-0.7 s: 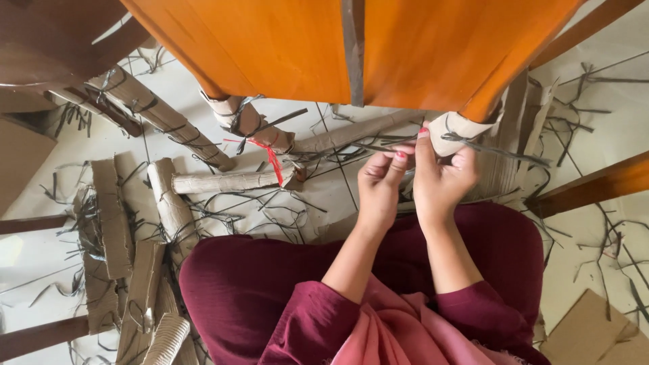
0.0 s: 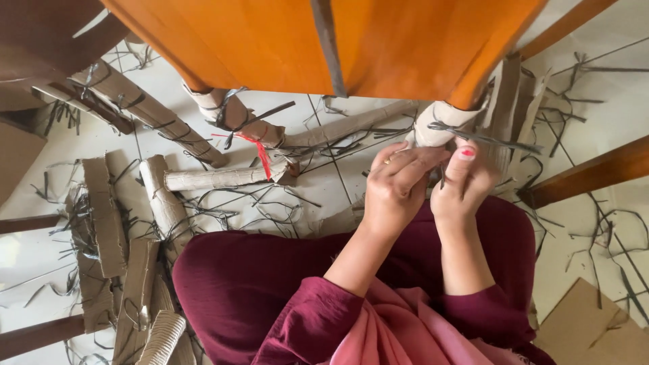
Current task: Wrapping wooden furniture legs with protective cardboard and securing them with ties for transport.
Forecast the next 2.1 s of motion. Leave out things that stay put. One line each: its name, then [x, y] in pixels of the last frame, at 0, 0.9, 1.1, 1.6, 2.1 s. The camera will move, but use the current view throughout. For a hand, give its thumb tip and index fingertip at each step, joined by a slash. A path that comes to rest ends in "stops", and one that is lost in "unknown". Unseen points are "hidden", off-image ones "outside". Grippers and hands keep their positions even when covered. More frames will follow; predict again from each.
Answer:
dark gray plastic tie strip: [443, 172] [446, 204] [443, 187] [467, 169] [451, 167]
left hand: [430, 153]/[442, 154] [429, 159]/[439, 149] [427, 163]/[441, 149] [436, 167]/[435, 161] [429, 168]/[433, 168]
right hand: [471, 144]/[441, 138] [460, 164]/[478, 158] [445, 167]/[454, 159] [478, 206]/[483, 190] [446, 165]/[455, 165]

